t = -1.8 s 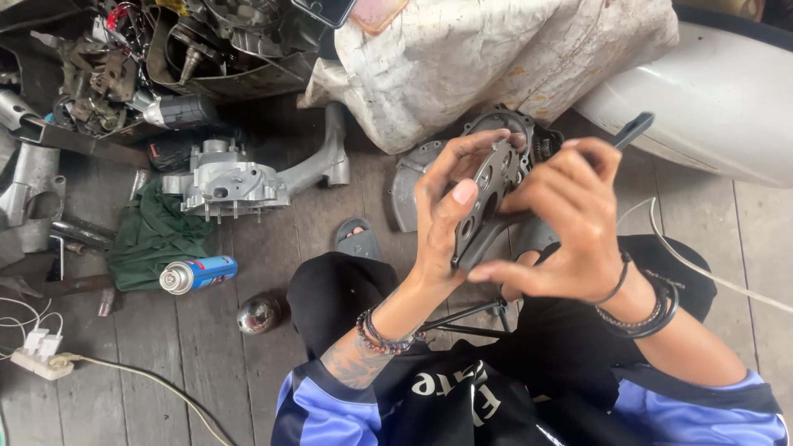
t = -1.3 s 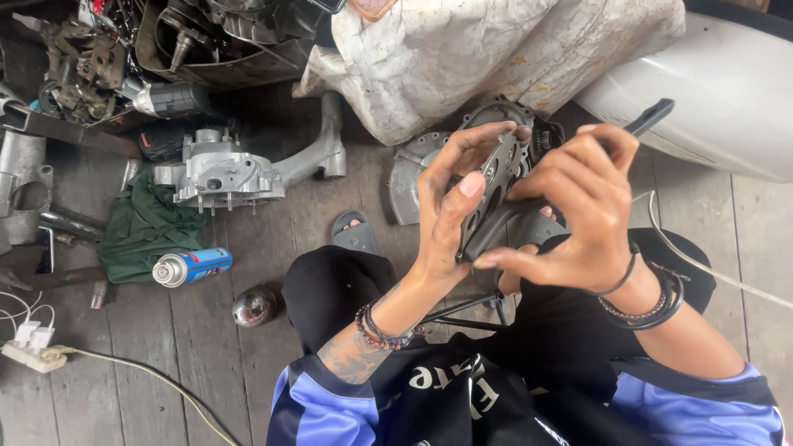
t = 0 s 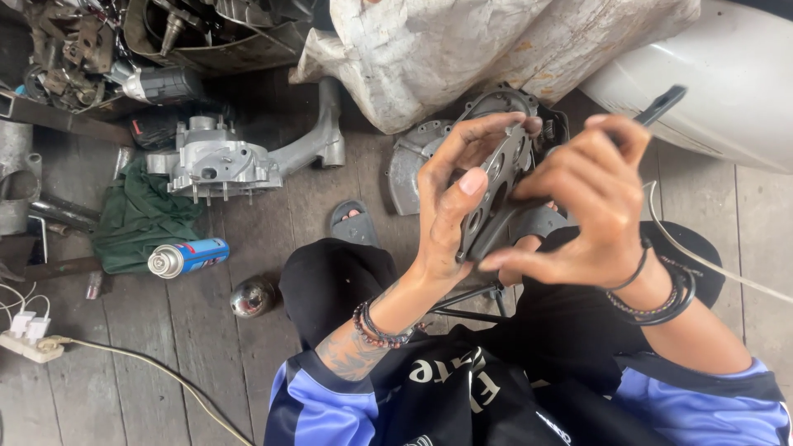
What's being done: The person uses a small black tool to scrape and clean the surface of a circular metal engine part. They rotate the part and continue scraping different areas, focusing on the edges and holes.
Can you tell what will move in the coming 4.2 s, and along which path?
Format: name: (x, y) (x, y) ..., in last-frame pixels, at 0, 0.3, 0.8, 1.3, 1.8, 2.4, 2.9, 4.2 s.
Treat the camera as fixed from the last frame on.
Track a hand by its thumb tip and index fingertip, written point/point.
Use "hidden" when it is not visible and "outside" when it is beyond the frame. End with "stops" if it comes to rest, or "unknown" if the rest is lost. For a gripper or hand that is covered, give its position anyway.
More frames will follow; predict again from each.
circular metal plate with holes: (492, 193) (495, 193) (502, 196) (507, 198) (511, 201) (517, 206) (529, 205) (548, 204)
flat black scraping tool: (571, 171) (572, 171) (595, 154) (601, 153) (615, 147) (616, 147) (611, 154) (678, 142)
left hand: (481, 174)/(520, 121) (487, 171)/(525, 122) (494, 179)/(536, 126) (500, 183)/(542, 130) (506, 186)/(550, 140) (502, 190)/(548, 138) (523, 208)/(556, 147) (550, 207)/(573, 161)
right hand: (479, 273)/(523, 198) (479, 274)/(522, 200) (498, 241)/(549, 165) (500, 244)/(551, 166) (510, 242)/(566, 160) (514, 237)/(565, 160) (514, 252)/(560, 174) (528, 237)/(591, 167)

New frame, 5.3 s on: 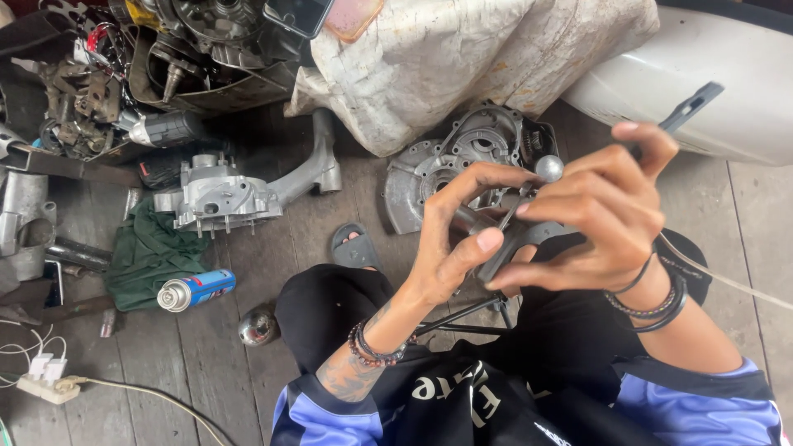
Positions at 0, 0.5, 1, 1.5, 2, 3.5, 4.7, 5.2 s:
circular metal plate with holes: (502, 227) (494, 225) (473, 233) (468, 225) (463, 218) (462, 225) (459, 228) (469, 227)
flat black scraping tool: (595, 186) (599, 171) (553, 217) (522, 258) (512, 273) (513, 260) (509, 240) (526, 226)
left hand: (498, 230)/(529, 180) (488, 231)/(520, 181) (449, 213)/(508, 175) (455, 228)/(490, 159) (454, 221)/(477, 154) (448, 217)/(478, 152) (436, 211)/(479, 155) (464, 207)/(493, 161)
right hand: (486, 288)/(524, 208) (490, 265)/(538, 187) (519, 208)/(541, 176) (489, 247)/(494, 210) (475, 267)/(481, 228) (479, 246)/(478, 216) (478, 242)/(471, 225) (477, 259)/(494, 227)

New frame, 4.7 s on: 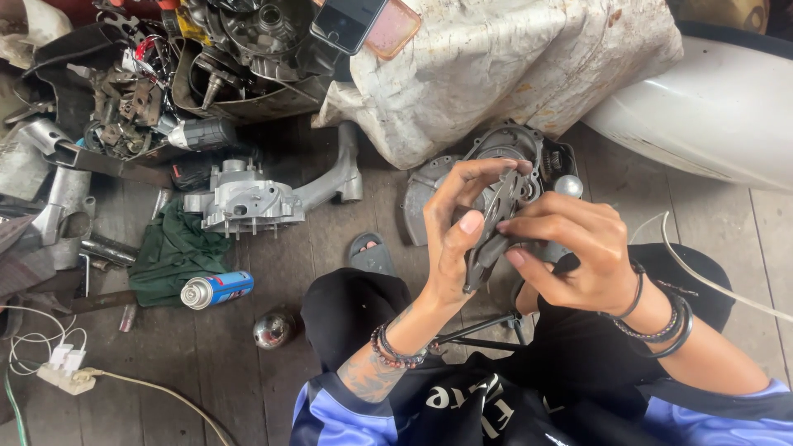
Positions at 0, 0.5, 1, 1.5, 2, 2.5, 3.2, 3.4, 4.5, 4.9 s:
flat black scraping tool: (538, 245) (554, 232) (558, 235) (550, 239) (548, 237) (557, 227) (557, 223) (547, 233) (549, 247) (557, 239)
left hand: (473, 212)/(512, 164) (500, 209)/(525, 169) (501, 212)/(526, 166) (492, 207)/(529, 172) (477, 194)/(519, 175) (500, 219)/(513, 170) (477, 196)/(508, 169) (472, 187)/(501, 172) (490, 205)/(518, 181) (494, 204)/(524, 186)
right hand: (507, 246)/(500, 229) (506, 262)/(522, 233) (505, 260)/(517, 239) (496, 272)/(510, 251) (486, 271)/(502, 247) (490, 260)/(508, 235) (488, 250)/(507, 229) (480, 267)/(497, 246) (518, 227)/(528, 196) (522, 223)/(535, 195)

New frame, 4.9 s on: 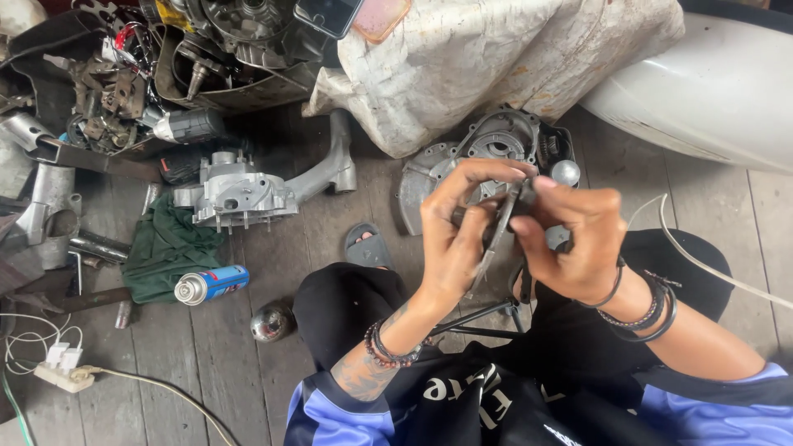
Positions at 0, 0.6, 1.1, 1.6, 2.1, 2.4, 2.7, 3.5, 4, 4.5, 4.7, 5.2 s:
circular metal plate with holes: (494, 237) (482, 234) (489, 234) (468, 225) (458, 224) (459, 224) (461, 221) (469, 216) (473, 216) (477, 221) (479, 223) (484, 223)
flat black scraping tool: (555, 230) (528, 240) (544, 233) (517, 248) (505, 249) (507, 247) (505, 248) (518, 235) (533, 207) (557, 193) (555, 187) (565, 182)
left hand: (490, 197)/(522, 178) (478, 192)/(506, 173) (485, 197)/(517, 178) (466, 190)/(496, 167) (453, 185)/(477, 160) (456, 191)/(483, 161) (454, 190)/(480, 160) (450, 186)/(505, 150) (461, 197)/(497, 146) (476, 212)/(507, 155) (478, 214)/(512, 155) (483, 211)/(517, 159)
right hand: (520, 214)/(533, 185) (494, 224)/(508, 192) (512, 212)/(524, 184) (490, 233)/(487, 203) (493, 240)/(471, 189) (496, 239)/(477, 184) (489, 244)/(470, 184) (497, 233)/(488, 166) (514, 203)/(513, 172) (533, 180)/(520, 171) (531, 181)/(522, 174) (523, 191)/(516, 190)

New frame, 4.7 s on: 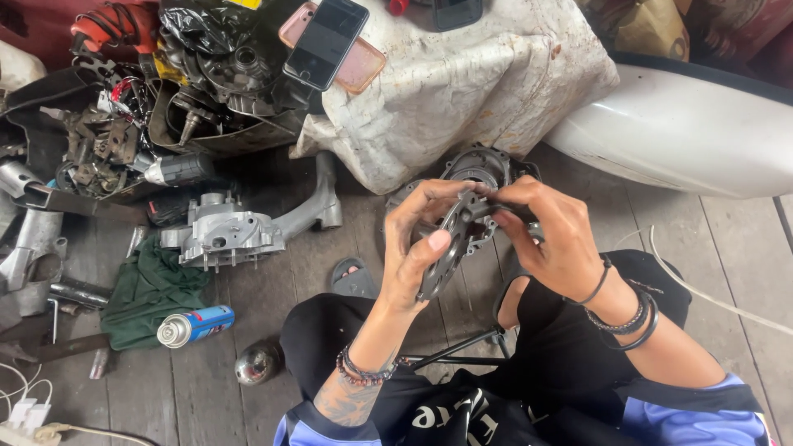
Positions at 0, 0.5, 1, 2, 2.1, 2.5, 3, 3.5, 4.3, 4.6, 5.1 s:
circular metal plate with holes: (449, 244) (453, 244) (457, 246) (494, 257) (499, 260) (503, 269) (496, 268) (500, 268) (492, 257) (486, 248) (476, 248)
flat black scraping tool: (514, 212) (523, 207) (525, 199) (579, 196) (585, 204) (630, 204) (587, 220) (601, 211) (588, 201) (585, 189) (562, 197)
left hand: (446, 234)/(475, 185) (450, 232)/(479, 188) (459, 235)/(480, 198) (484, 238)/(519, 216) (483, 234)/(524, 212) (480, 235)/(525, 216) (483, 239)/(534, 217) (489, 242)/(539, 221) (474, 232)/(520, 211) (458, 229)/(509, 200) (461, 226)/(506, 194)
right hand: (494, 207)/(485, 201) (488, 216)/(482, 215) (491, 215)/(488, 208) (516, 244)/(528, 217) (523, 241)/(543, 216) (541, 243)/(575, 223) (524, 260)/(561, 233) (534, 245)/(573, 223) (519, 230)/(552, 207) (510, 212)/(540, 194) (500, 231)/(530, 204)

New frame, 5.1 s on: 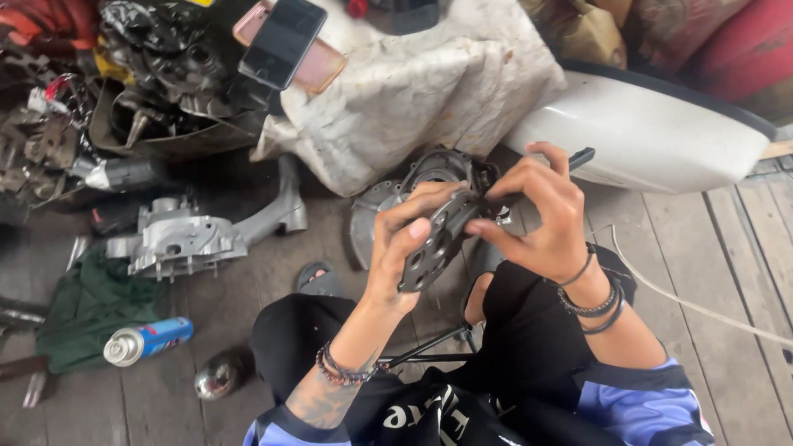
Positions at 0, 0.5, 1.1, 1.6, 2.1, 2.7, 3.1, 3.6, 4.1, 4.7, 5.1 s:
circular metal plate with holes: (439, 240) (435, 238) (436, 246) (438, 245) (438, 245) (434, 244) (434, 245) (432, 246) (426, 231) (471, 234) (489, 224)
flat black scraping tool: (518, 191) (514, 191) (540, 180) (514, 198) (527, 187) (517, 192) (527, 181) (524, 187) (487, 200) (557, 197) (586, 190)
left hand: (424, 218)/(466, 188) (421, 218)/(460, 187) (429, 230)/(472, 196) (429, 229)/(462, 195) (426, 232)/(462, 197) (423, 233)/(461, 196) (426, 235)/(463, 195) (422, 236)/(461, 198) (374, 179)/(425, 175) (437, 214)/(438, 197) (434, 223)/(438, 211)
right hand: (462, 224)/(490, 198) (461, 221)/(487, 198) (490, 197)/(513, 183) (463, 223)/(488, 202) (479, 208)/(501, 190) (469, 217)/(493, 198) (481, 204)/(503, 188) (474, 213)/(499, 197) (455, 214)/(470, 206) (513, 188)/(502, 195) (540, 185)/(532, 196)

